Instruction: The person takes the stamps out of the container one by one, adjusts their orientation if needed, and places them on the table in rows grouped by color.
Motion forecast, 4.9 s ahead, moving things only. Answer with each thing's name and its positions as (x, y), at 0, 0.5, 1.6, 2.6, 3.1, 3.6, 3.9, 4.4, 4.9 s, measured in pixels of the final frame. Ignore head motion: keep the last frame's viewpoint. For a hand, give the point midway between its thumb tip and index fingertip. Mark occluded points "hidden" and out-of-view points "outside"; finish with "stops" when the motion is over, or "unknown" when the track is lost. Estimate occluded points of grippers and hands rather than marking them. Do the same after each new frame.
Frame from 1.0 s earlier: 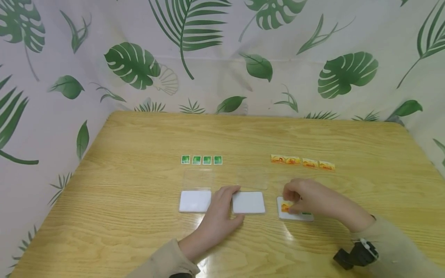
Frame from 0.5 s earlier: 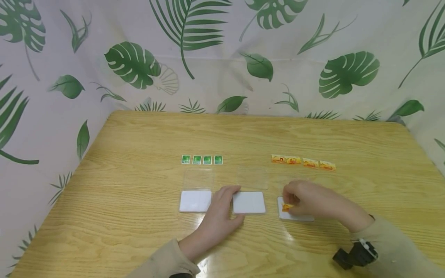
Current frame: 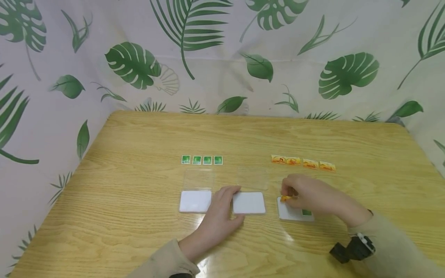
orange-yellow stamp: (286, 198) (268, 161) (259, 157) stops
right hand: (287, 195) (272, 161) (263, 157) (263, 158) (265, 158) (289, 183) (301, 199) (305, 204) (305, 205)

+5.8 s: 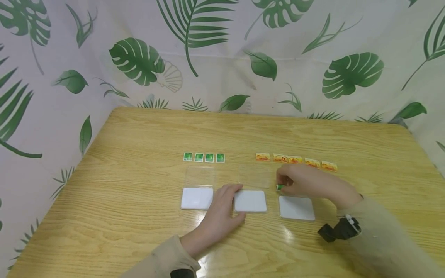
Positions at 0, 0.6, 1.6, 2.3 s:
green square stamp: (280, 187) (237, 158) (230, 158) (230, 158)
right hand: (282, 184) (244, 158) (236, 158) (237, 159)

